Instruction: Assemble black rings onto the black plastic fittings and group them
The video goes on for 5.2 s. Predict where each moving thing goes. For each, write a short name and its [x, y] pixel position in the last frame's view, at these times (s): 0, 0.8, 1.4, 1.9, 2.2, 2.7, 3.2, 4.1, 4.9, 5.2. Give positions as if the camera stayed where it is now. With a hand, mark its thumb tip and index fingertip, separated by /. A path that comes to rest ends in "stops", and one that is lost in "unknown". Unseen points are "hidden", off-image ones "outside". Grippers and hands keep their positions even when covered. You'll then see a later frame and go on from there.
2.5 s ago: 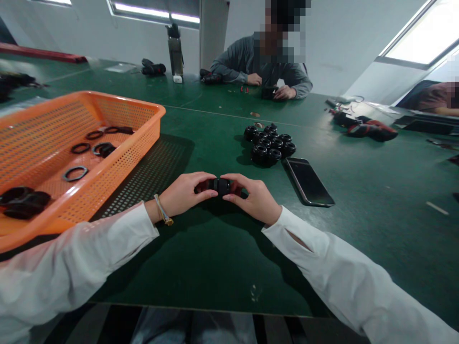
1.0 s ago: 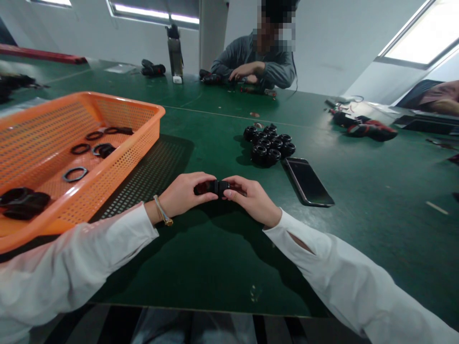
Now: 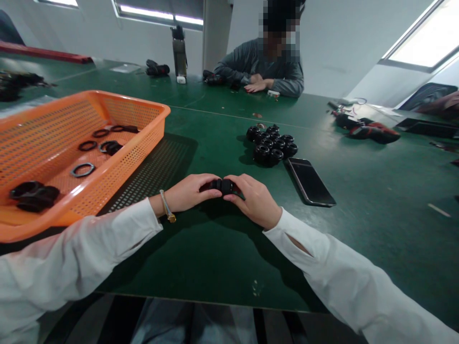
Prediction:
right hand: [220, 195]/[220, 184] [226, 185]/[232, 198] [224, 193]/[221, 178] [224, 194]/[223, 181] [226, 192]/[222, 182] [228, 185]/[224, 192] [225, 189]/[223, 173] [229, 189]/[223, 184] [225, 192]/[222, 174] [229, 191]/[222, 182]

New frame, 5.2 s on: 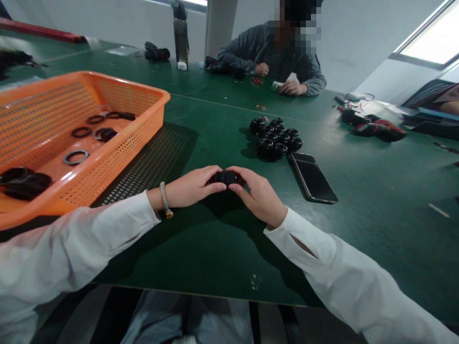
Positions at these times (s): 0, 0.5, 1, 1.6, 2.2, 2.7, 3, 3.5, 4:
right hand: [229, 184]/[222, 175] [230, 177]/[223, 175] [227, 177]/[222, 170] [226, 182]/[222, 172] [227, 173]/[227, 185] [229, 172]/[225, 168] [229, 184]/[222, 171] [228, 185]/[223, 178] [226, 183]/[221, 180]

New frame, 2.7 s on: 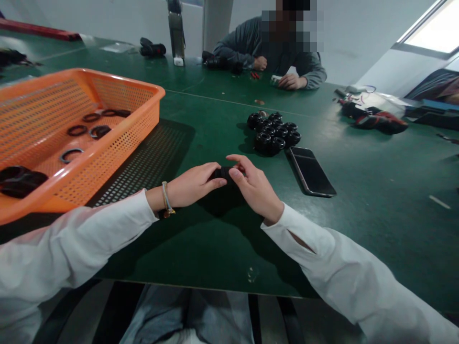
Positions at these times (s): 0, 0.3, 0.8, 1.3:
right hand: [226, 168]/[223, 164] [226, 180]/[219, 167] [226, 180]/[220, 174] [224, 179]/[219, 176]

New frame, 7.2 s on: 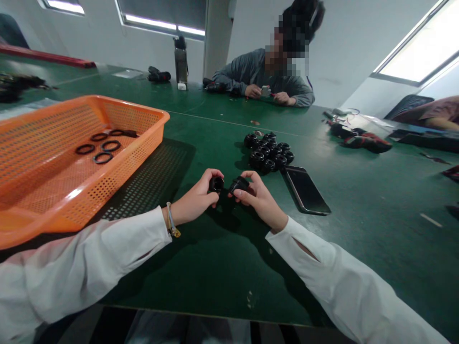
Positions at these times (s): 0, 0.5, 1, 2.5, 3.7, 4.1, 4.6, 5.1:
black threaded fitting body: [239, 185] [246, 181] [237, 182] [229, 189] stops
black plastic cap nut: [216, 185] [224, 190] [222, 183] [219, 187] stops
left hand: [219, 194]/[223, 180] [232, 199]/[230, 187] [229, 192]/[221, 181] [223, 194]/[220, 187] stops
right hand: [231, 191]/[240, 179] [242, 181]/[238, 172] [235, 186]/[231, 173] [233, 196]/[228, 184] stops

